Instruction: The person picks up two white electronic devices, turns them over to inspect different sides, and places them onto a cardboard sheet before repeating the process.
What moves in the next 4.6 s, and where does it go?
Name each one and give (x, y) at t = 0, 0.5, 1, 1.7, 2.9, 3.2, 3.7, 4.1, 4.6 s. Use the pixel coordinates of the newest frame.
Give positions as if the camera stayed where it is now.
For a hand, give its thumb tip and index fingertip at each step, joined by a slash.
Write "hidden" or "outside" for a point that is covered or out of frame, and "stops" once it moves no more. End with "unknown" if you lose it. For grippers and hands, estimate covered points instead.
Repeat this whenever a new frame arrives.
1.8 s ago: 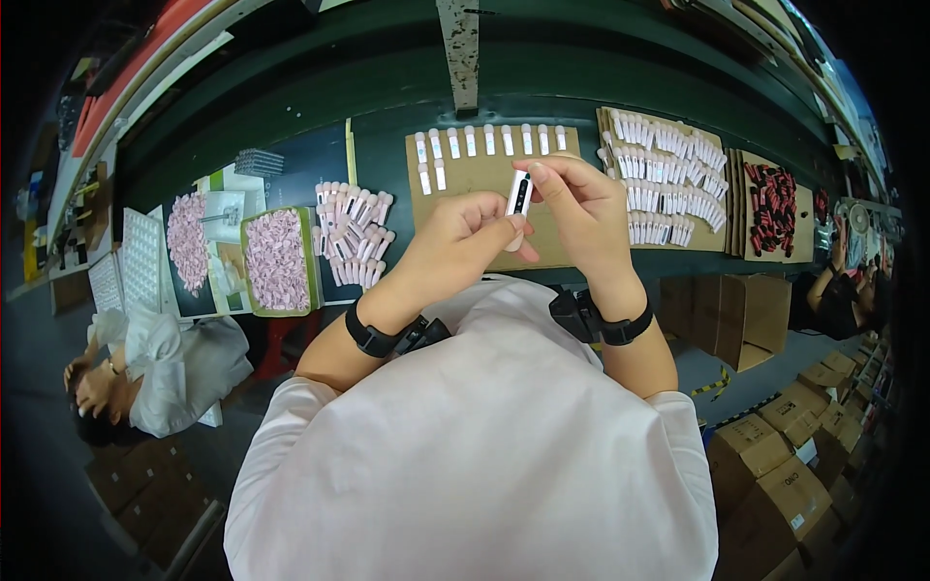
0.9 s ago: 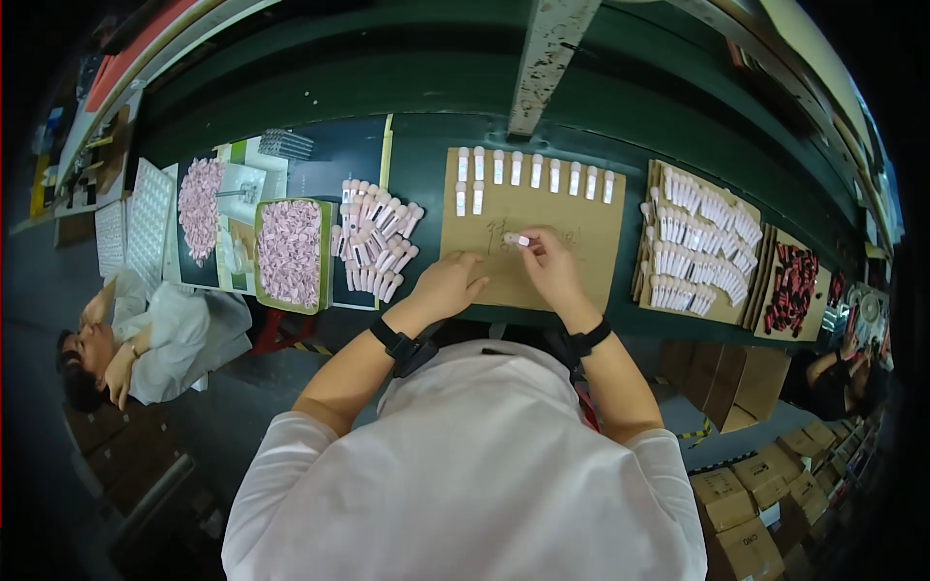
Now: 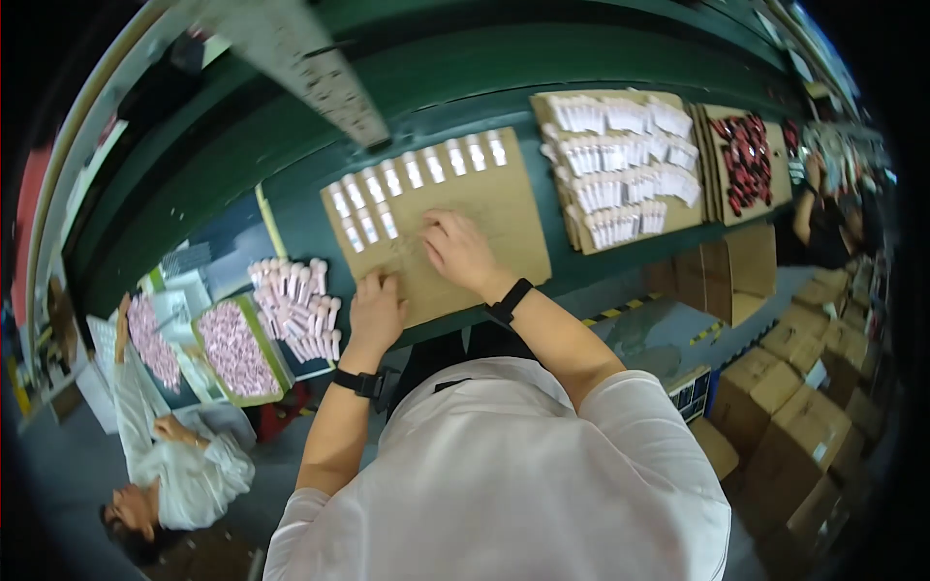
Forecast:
white mini wand device: hidden hidden (647, 217) (511, 293) (400, 400) (397, 407) (397, 383) (367, 369) (383, 378)
white mini wand device: hidden (656, 220) (654, 219) (526, 282) (389, 389) (382, 403) (400, 398) (415, 394) (410, 388)
left hand: (403, 303)/(395, 281) (434, 260)/(427, 247) unknown
right hand: (435, 243)/(432, 236) (654, 234)/(661, 230) (648, 224)/(655, 221) (541, 273)/(514, 258) (433, 392)/(400, 369) (427, 393)/(394, 381) (434, 387)/(434, 354) (438, 380)/(426, 326) (432, 363)/(404, 294)

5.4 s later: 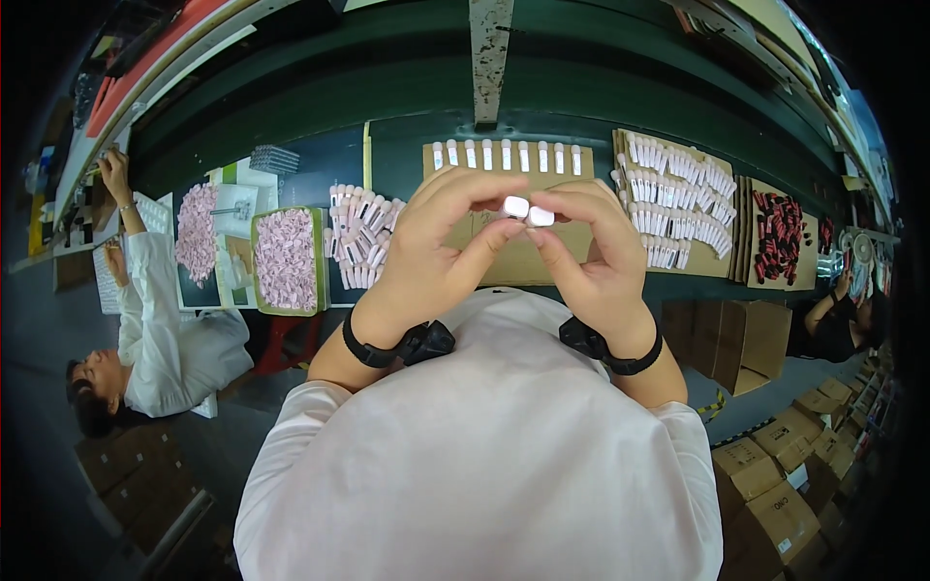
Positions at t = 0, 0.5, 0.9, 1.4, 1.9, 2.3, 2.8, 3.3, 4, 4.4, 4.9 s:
white mini wand device: (514, 208) (500, 223) (495, 192) (491, 185) stops
white mini wand device: (539, 216) (534, 217) (508, 195) (505, 186) stops
white mini wand device: hidden hidden hidden hidden hidden (674, 261) (611, 217) (522, 229) (508, 246) (507, 252) (512, 232)
white mini wand device: hidden hidden hidden hidden hidden (684, 259) (629, 198) (536, 208) (511, 218) (509, 226) (529, 252)
left hand: (510, 222)/(511, 186) (502, 232)/(504, 218) (498, 216)/(499, 210) (495, 213)/(497, 205) (493, 218)/(496, 208) (519, 205)/(522, 197) (566, 212)/(567, 195) (508, 244)/(510, 212) (498, 246)/(502, 189) (497, 239)/(500, 185) (513, 255)/(514, 209)
right hand: (538, 229)/(542, 194) (534, 229)/(535, 212) (514, 216)/(512, 206) (507, 214)/(504, 203) (622, 238)/(629, 228) (673, 267)/(684, 265) (620, 224)/(631, 202) (533, 255)/(531, 199) (516, 256)/(535, 217) (513, 260)/(533, 222) (515, 265)/(542, 218)

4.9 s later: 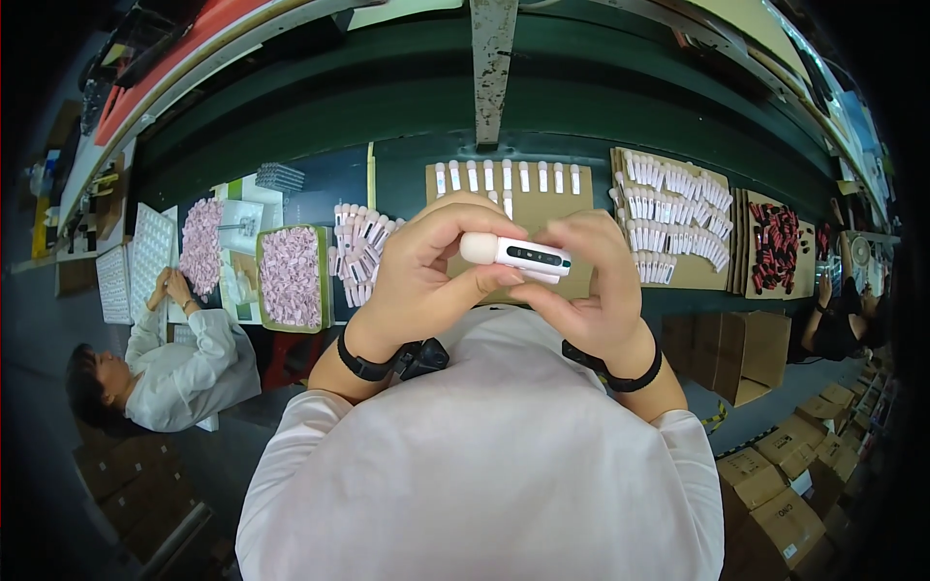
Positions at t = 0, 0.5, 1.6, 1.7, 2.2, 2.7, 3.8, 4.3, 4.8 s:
white mini wand device: (514, 254) (498, 235) (512, 266) (516, 259) (506, 242) (521, 221) (513, 206) stops
white mini wand device: (532, 275) (534, 248) (535, 269) (537, 262) (548, 251) (537, 224) (531, 208) stops
white mini wand device: hidden hidden hidden hidden hidden hidden (668, 272) (656, 232) (578, 253)
left hand: (516, 277)/(517, 232) (499, 251)/(500, 204) (518, 266)/(524, 213) (522, 254)/(524, 206) (511, 247)/(510, 237) (521, 240)/(528, 231) (553, 235)/(558, 226) (590, 237)/(592, 222) (543, 273)/(546, 242)
right hand: (517, 286)/(543, 241) (541, 268)/(555, 229) (541, 265)/(541, 220) (543, 255)/(543, 215) (551, 252)/(552, 235) (543, 244)/(541, 235) (661, 282)/(667, 283) (643, 250)/(655, 239) (571, 275)/(582, 246)

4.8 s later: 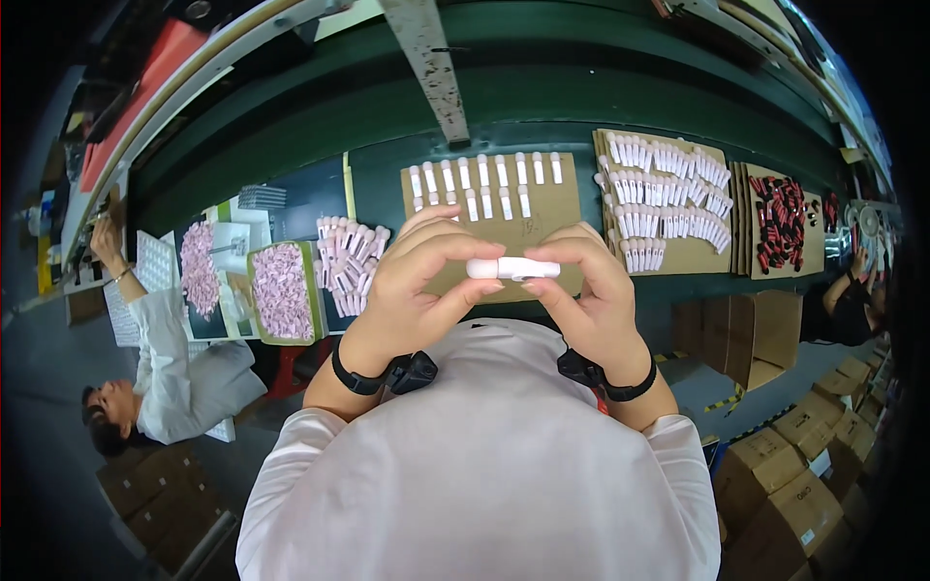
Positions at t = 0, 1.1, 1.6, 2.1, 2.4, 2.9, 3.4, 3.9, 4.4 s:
white mini wand device: (513, 269) (440, 317) (467, 315) (459, 320) (483, 280) (545, 213) (544, 196) stops
white mini wand device: hidden hidden hidden hidden hidden hidden hidden (657, 260) (631, 235)
left hand: (495, 285)/(493, 252) (468, 322)/(467, 285) (485, 314)/(482, 285) (479, 313)/(472, 286) (495, 283)/(492, 257) (481, 246)/(478, 232) (469, 243)/(465, 233) (501, 236)/(497, 225) (536, 234)/(536, 217)
right hand: (527, 284)/(535, 253) (494, 323)/(505, 290) (501, 316)/(504, 281) (496, 321)/(498, 266) (519, 280)/(510, 239) (541, 222)/(548, 223) (548, 208)/(555, 210) (657, 264)/(661, 266) (633, 247)/(644, 238)

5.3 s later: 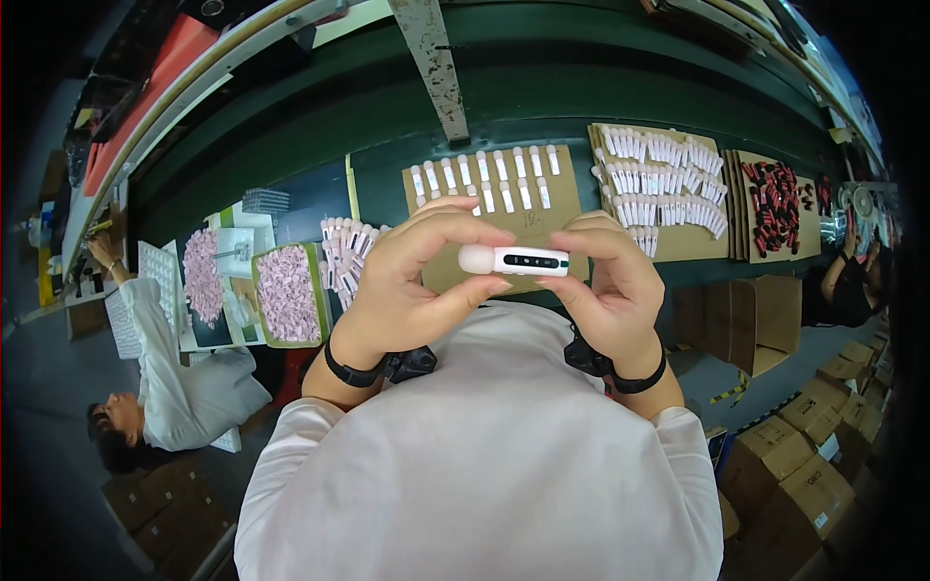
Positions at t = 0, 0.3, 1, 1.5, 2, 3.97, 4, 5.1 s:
white mini wand device: (514, 261) (507, 267) (522, 264) (517, 235) (561, 200) (559, 187) stops
white mini wand device: hidden hidden hidden hidden hidden (524, 255) (523, 254) (499, 266)
white mini wand device: hidden hidden hidden hidden hidden (534, 240) (531, 238) (498, 246)
left hand: (501, 288)/(500, 244) (503, 283)/(504, 249) (508, 284)/(500, 242) (498, 248)/(496, 219) (455, 219)/(456, 204) (507, 265)/(525, 214) (503, 266)/(518, 213) (485, 247)/(485, 198)
right hand: (538, 279)/(550, 238) (533, 282)/(549, 249) (543, 283)/(547, 250) (536, 249)/(532, 222) (556, 211)/(563, 209) (558, 236)/(529, 217) (555, 238)/(526, 217) (507, 276)/(500, 227)

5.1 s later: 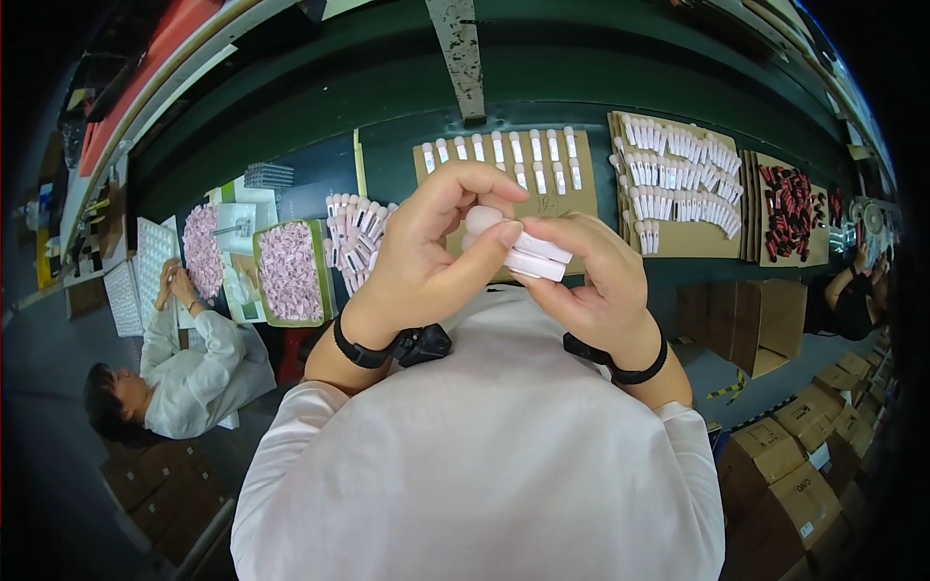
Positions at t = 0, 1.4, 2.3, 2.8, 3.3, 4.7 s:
white mini wand device: (523, 261) (514, 228) (519, 233) (471, 221) (434, 233) (444, 219)
white mini wand device: (523, 240) (539, 231) (543, 236) (505, 221) (456, 224) (458, 211)
left hand: (510, 240)/(513, 188) (517, 235)/(522, 171) (522, 223)/(527, 177) (474, 232)/(475, 209) (441, 253)/(439, 245) (498, 233)/(499, 217)
right hand: (529, 271)/(527, 221) (543, 240)/(544, 177) (544, 226)/(548, 175) (511, 230)/(506, 207) (469, 240)/(465, 230) (651, 253)/(662, 242)

